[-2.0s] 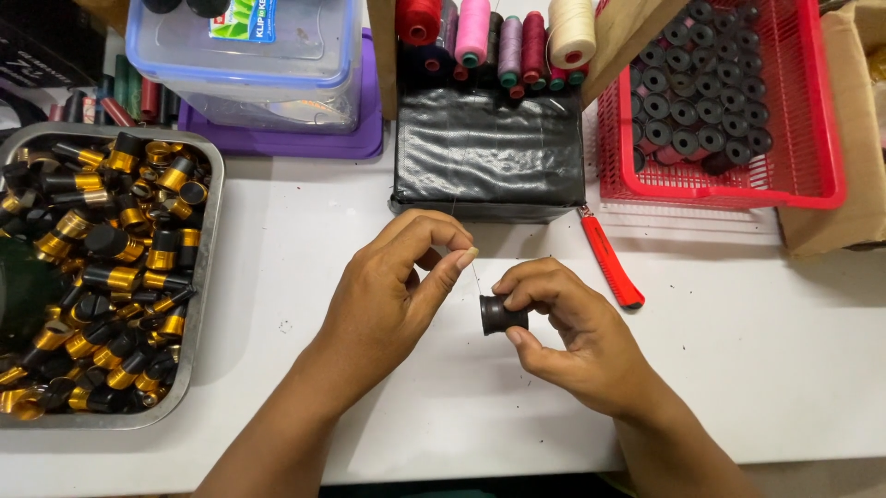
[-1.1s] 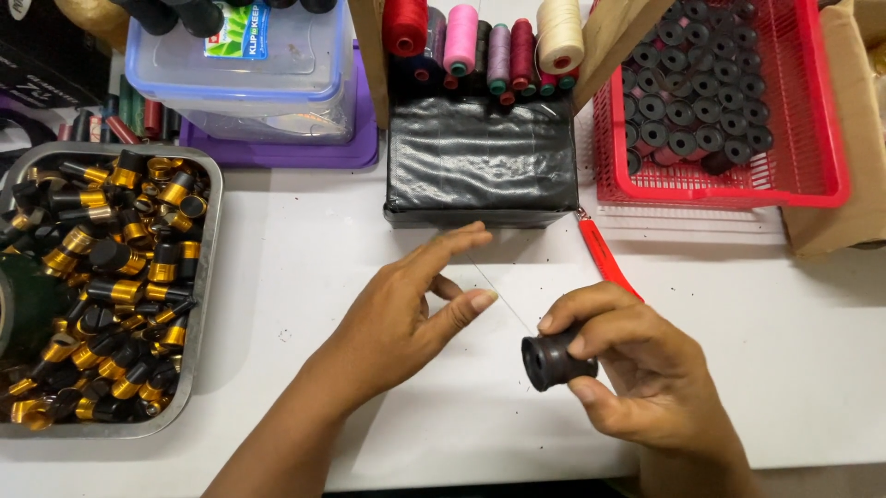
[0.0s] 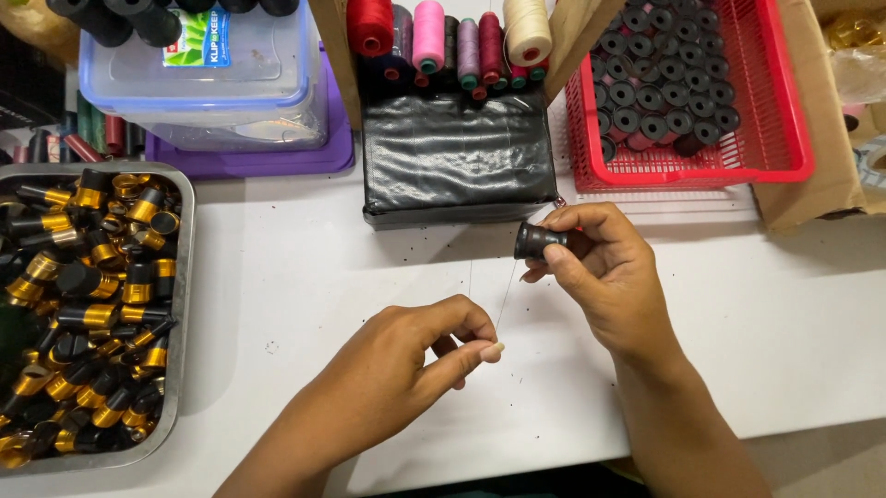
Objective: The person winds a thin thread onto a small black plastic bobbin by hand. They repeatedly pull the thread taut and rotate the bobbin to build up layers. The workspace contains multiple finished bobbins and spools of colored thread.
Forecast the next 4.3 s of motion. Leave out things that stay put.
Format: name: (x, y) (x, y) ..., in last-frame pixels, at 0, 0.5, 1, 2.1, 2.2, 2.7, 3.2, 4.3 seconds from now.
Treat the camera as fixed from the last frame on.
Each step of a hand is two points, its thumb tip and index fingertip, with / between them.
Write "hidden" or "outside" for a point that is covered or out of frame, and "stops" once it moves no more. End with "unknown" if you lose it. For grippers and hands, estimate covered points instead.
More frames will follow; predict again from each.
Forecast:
small black plastic bobbin: (543, 243) (494, 281) (474, 317) (545, 342) (556, 306) (558, 245) (529, 253) (483, 300)
thin thread strand: (505, 297) (459, 294) (437, 285) (494, 304) (502, 286) (516, 286) (499, 298) (452, 296)
left hand: (495, 351)/(486, 361) (439, 291)/(429, 307) (420, 257)/(417, 268) (467, 291)/(469, 288) (475, 303)/(482, 271) (500, 351)/(505, 327) (490, 335)/(488, 339) (436, 277)/(435, 288)
right hand: (551, 249)/(555, 230) (496, 292)/(498, 270) (483, 332)/(478, 306) (571, 352)/(564, 321) (581, 318)/(577, 287) (580, 252)/(577, 228) (541, 258)/(540, 240) (489, 312)/(485, 287)

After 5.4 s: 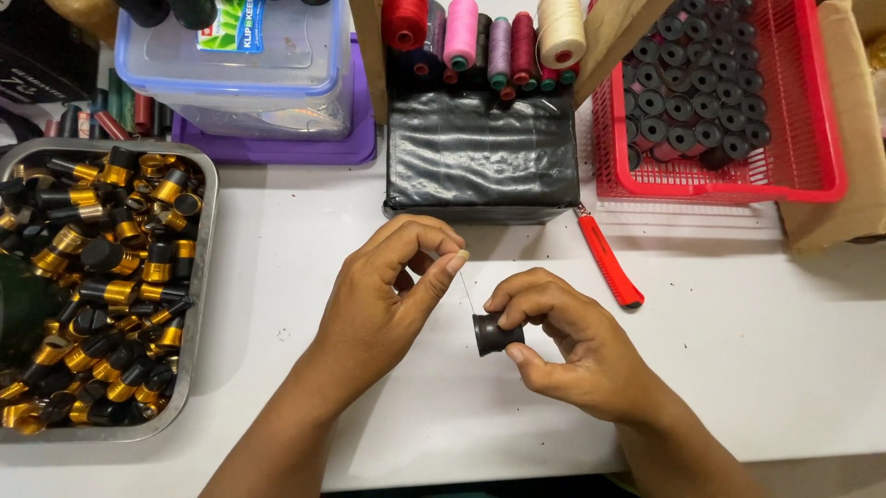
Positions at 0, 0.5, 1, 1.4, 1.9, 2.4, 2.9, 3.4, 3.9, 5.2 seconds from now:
small black plastic bobbin: (498, 332) (546, 361) (518, 338) (512, 337) (514, 359) (583, 296) (582, 249) (549, 260) (514, 286) (503, 316)
thin thread strand: (467, 290) (521, 294) (496, 278) (484, 305) (483, 311) (539, 283) (541, 289) (519, 295) (489, 289) (476, 291)
left hand: (458, 258)/(456, 266) (474, 273)/(477, 262) (515, 301)/(531, 270) (483, 277)/(492, 262) (485, 277)/(492, 254) (512, 329)/(523, 286) (524, 328)/(516, 327) (508, 329)/(499, 325) (481, 287)/(468, 286) (473, 270)/(455, 275)
right hand: (511, 351)/(507, 329) (568, 381)/(566, 357) (527, 359)/(527, 333) (522, 356)/(520, 330) (527, 382)/(524, 353) (603, 308)/(608, 285) (607, 249)/(603, 234) (563, 257)/(561, 244) (525, 289)/(523, 271) (514, 330)/(507, 303)

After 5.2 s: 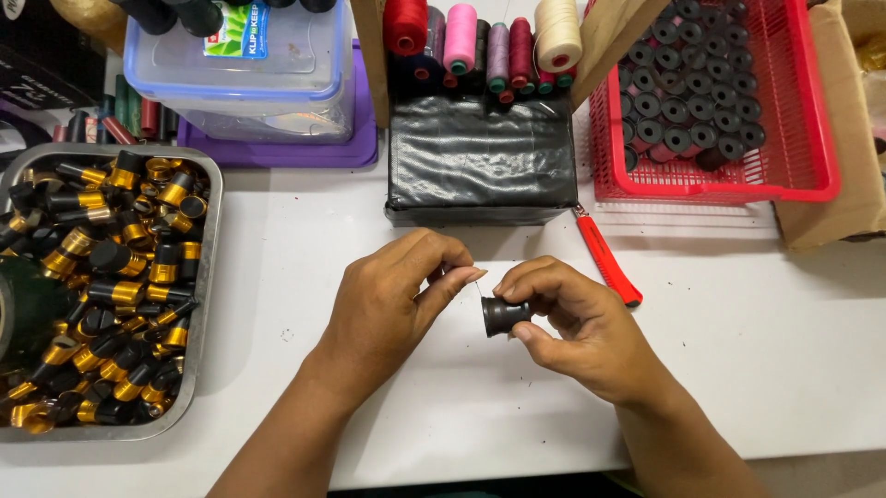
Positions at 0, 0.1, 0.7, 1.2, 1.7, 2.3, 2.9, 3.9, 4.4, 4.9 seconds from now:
small black plastic bobbin: (505, 314) (505, 318) (531, 362) (613, 300) (614, 249) (580, 242) (536, 263) (502, 309) (502, 329) (539, 332)
thin thread strand: (479, 289) (478, 291) (485, 303) (546, 293) (555, 283) (542, 292) (508, 288) (468, 282) (468, 288) (502, 295)
left hand: (475, 268)/(458, 273) (475, 268)/(458, 273) (454, 260)/(471, 214) (514, 340)/(520, 292) (517, 352)/(527, 326) (523, 345)/(526, 347) (488, 314)/(491, 318) (453, 263)/(453, 272) (451, 254)/(452, 263) (485, 275)/(483, 288)
right hand: (517, 328)/(509, 302) (518, 332)/(510, 305) (548, 384)/(541, 347) (649, 316)/(641, 281) (645, 256)/(637, 236) (601, 244)/(595, 227) (546, 266)/(543, 250) (513, 323)/(506, 297) (513, 347)/(504, 322) (553, 352)/(552, 323)

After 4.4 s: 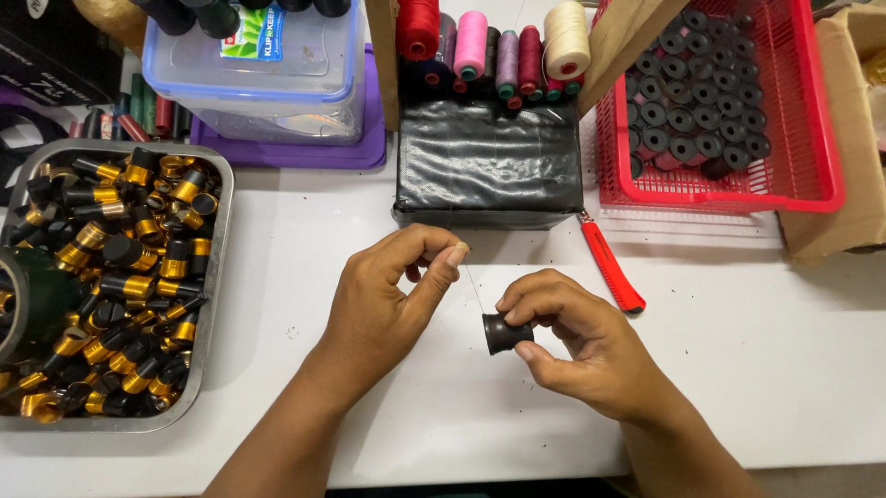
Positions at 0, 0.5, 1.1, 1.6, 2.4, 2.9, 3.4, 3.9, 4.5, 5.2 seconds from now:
small black plastic bobbin: (508, 331) (544, 334) (575, 271) (570, 260) (553, 260) (533, 278) stops
thin thread strand: (475, 289) (508, 297) hidden hidden hidden hidden hidden hidden hidden hidden
left hand: (460, 255)/(460, 264) (492, 277)/(489, 290) (519, 305)/(532, 291) (521, 305)/(534, 287) (504, 291)/(523, 276) (510, 279)/(515, 270) (516, 283)/(516, 273) (516, 287)/(520, 266) stops
right hand: (519, 349)/(510, 324) (558, 355)/(558, 325) (594, 287)/(599, 260) (593, 267)/(586, 248) (552, 280)/(575, 254) (527, 297)/(537, 261) (526, 299)/(529, 268) (535, 302)/(542, 253) (530, 300)/(540, 252) (525, 299)/(531, 261)

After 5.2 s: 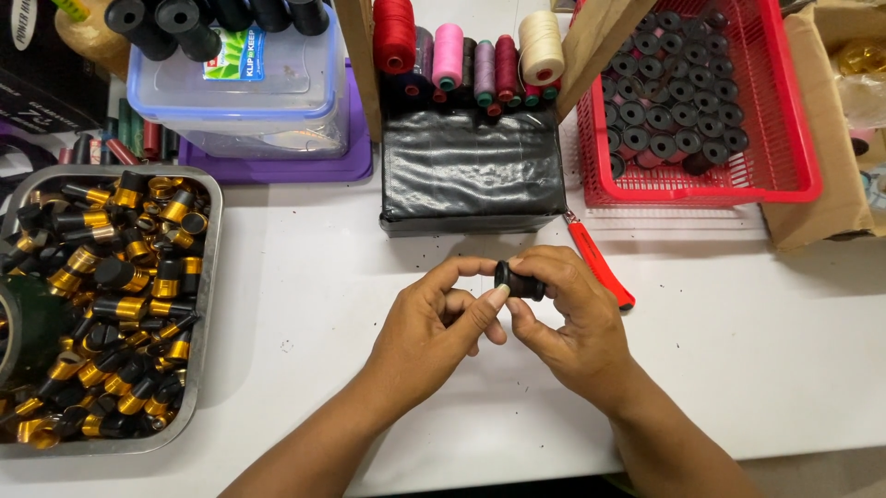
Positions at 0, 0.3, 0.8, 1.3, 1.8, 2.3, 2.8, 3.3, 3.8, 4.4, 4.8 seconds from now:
right hand: (508, 302)/(512, 264) (509, 301)/(500, 264) (515, 300)/(516, 258) (518, 303)/(516, 258) (512, 299)/(515, 268) (524, 297)/(525, 266) (525, 300)/(511, 269) stops

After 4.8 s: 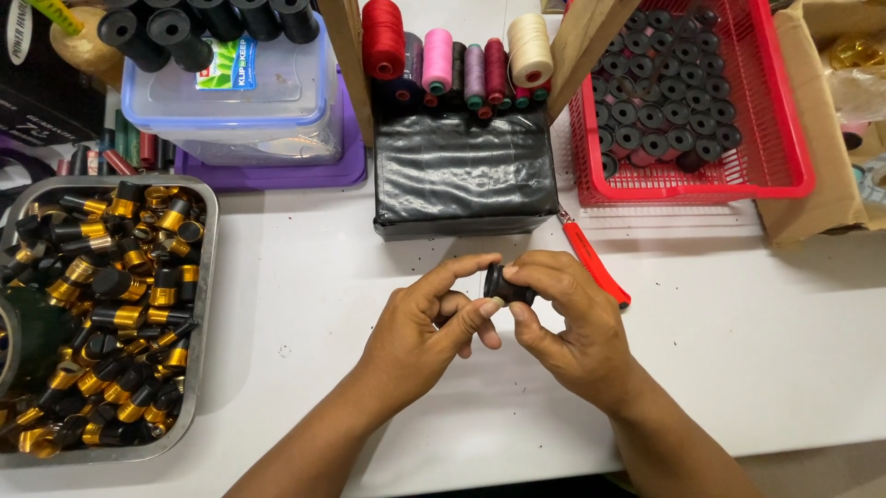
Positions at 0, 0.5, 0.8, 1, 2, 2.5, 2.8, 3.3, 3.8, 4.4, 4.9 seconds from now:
right hand: (517, 304)/(510, 271) (527, 309)/(516, 257) (514, 311)/(511, 263) (513, 311)/(503, 270) (524, 297)/(515, 269) (519, 307)/(512, 272) (520, 306)/(516, 267) (520, 304)/(531, 256) (514, 305)/(501, 274) stops

